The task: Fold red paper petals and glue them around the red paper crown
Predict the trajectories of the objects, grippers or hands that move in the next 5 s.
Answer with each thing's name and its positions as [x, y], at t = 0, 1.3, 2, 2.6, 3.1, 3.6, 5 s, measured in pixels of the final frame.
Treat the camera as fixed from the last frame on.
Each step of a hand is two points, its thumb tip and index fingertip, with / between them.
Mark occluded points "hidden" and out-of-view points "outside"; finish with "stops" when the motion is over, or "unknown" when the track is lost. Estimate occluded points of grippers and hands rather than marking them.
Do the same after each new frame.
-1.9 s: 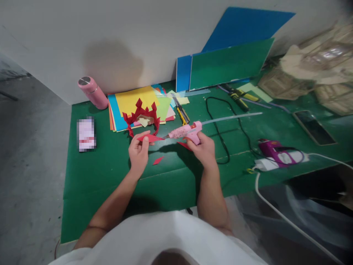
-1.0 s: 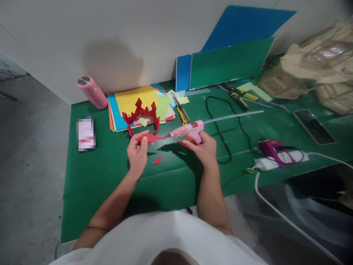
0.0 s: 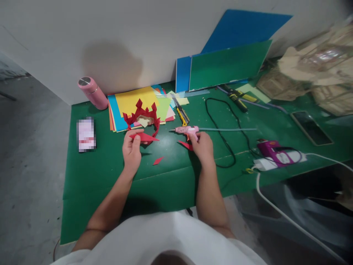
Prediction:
red paper crown: [142, 120] [142, 120] [150, 124] stops
large red paper petal: [145, 138] [155, 144] [165, 135] [159, 126] [156, 128] stops
left hand: [138, 134]/[142, 132] [117, 135]/[118, 138] [140, 133]/[139, 134] [147, 137]/[146, 135] stops
right hand: [189, 133]/[193, 138] [154, 138]/[154, 140] [167, 126]/[167, 128] [163, 119]/[163, 121] [159, 121]/[159, 125] [158, 123]/[158, 126] [152, 134]/[155, 119]

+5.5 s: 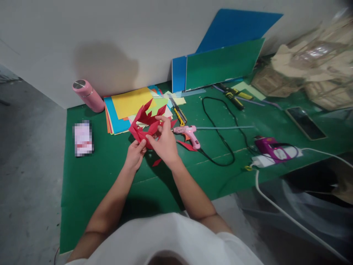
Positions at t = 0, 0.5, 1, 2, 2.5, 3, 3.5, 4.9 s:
pink hot glue gun: [188, 132] [188, 132] [188, 132] [188, 132] [188, 132] [187, 131] [193, 126] [191, 122]
small red paper petal: [156, 163] [156, 163] [156, 163] [156, 163] [156, 163] [156, 163] [156, 163] [156, 153]
left hand: [147, 139]/[146, 138] [147, 139]/[146, 138] [146, 139]/[146, 137] [145, 138]/[146, 136] [131, 134]/[128, 132] [145, 146]/[136, 133] [152, 140]/[148, 134] [158, 152]/[157, 154]
right hand: [149, 136]/[154, 118] [150, 133]/[154, 117] [149, 134]/[153, 116] [149, 134]/[152, 113] [197, 127]/[197, 125] [185, 139]/[190, 138] [197, 137]/[197, 130] [193, 135]/[193, 126]

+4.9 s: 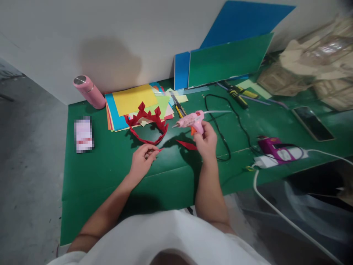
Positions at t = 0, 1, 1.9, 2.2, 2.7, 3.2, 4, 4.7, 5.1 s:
pink hot glue gun: [192, 120] [189, 124] [182, 128] stops
small red paper petal: [156, 151] [155, 142] [153, 144] [153, 143] [152, 143] [152, 142] [151, 142] [148, 142] [151, 145]
left hand: [157, 150]/[157, 152] [159, 144]/[156, 144] [158, 146]/[156, 143] [158, 145]/[155, 143] [156, 144]/[154, 141] [156, 144]/[153, 142] [154, 143]/[151, 141] [151, 143]/[148, 141] [153, 147]/[151, 145]
right hand: [194, 133]/[194, 124] [183, 132]/[190, 126] [179, 134]/[185, 133] [179, 135]/[184, 133] [180, 134]/[187, 136] [182, 133]/[188, 133] [180, 135]/[189, 132] [190, 128]/[190, 130] [193, 127]/[193, 127]

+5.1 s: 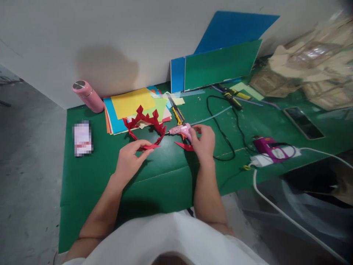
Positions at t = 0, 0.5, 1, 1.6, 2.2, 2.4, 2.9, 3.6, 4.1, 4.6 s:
small red paper petal: [150, 147] [149, 152] [150, 151] [149, 150] [159, 139] [162, 131] [155, 131] [152, 136] stops
left hand: [152, 149]/[150, 147] [150, 156]/[149, 153] [150, 157]/[150, 153] [142, 149]/[141, 154] [144, 138]/[143, 135] [146, 139]/[143, 135] stops
right hand: [190, 129]/[190, 129] [151, 154]/[148, 155] [153, 153]/[150, 154] [152, 153]/[149, 154] [160, 139]/[161, 139] [164, 128]/[165, 127] [159, 129]/[156, 128] [156, 133]/[152, 132] stops

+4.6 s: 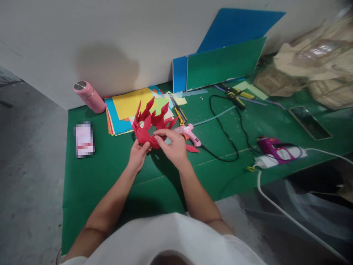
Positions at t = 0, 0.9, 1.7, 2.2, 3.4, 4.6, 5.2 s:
pink hot glue gun: [188, 132] [188, 132] [186, 131] [186, 131] [195, 122] [184, 128] [180, 129]
red paper crown: [152, 125] [153, 125] [149, 121] [148, 120] [141, 114] stops
large red paper petal: [192, 149] [192, 149] [192, 149] [192, 149] [192, 149] [161, 142] [159, 141]
left hand: [150, 142]/[146, 137] [149, 141]/[145, 135] [141, 134]/[135, 133] [136, 131]/[132, 129] [135, 144]/[134, 140] [158, 137]/[154, 138] [155, 135]/[151, 137]
right hand: [157, 136]/[153, 135] [152, 142]/[147, 125] [195, 133]/[195, 133] [192, 140]/[189, 135] [200, 135]/[201, 125] [181, 137]/[189, 128] [181, 137]/[186, 128]

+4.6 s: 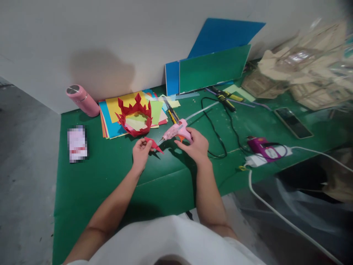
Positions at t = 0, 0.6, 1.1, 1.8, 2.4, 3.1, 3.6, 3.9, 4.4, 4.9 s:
pink hot glue gun: [178, 130] [174, 131] [173, 131] [174, 131] [175, 131] [183, 127] [198, 120] [191, 117] [199, 115] [197, 117]
large red paper petal: [153, 144] [151, 143] [151, 143] [150, 142] [148, 142] [145, 141] [146, 141] [146, 141] [147, 142] [153, 145]
left hand: [153, 139]/[149, 140] [149, 137]/[146, 140] [150, 138]/[146, 141] [148, 137]/[143, 141] [145, 137]/[140, 141] [141, 135]/[138, 139] [142, 135]/[139, 140] [142, 135]/[139, 140] [143, 135]/[140, 139] [152, 140]/[148, 139]
right hand: [176, 139]/[182, 130] [175, 139]/[179, 130] [176, 138]/[178, 130] [177, 138]/[179, 130] [179, 137]/[181, 130] [180, 137]/[189, 127] [198, 132]/[202, 125] [193, 128]/[195, 123] [199, 125]/[202, 119] [164, 133]/[160, 135]

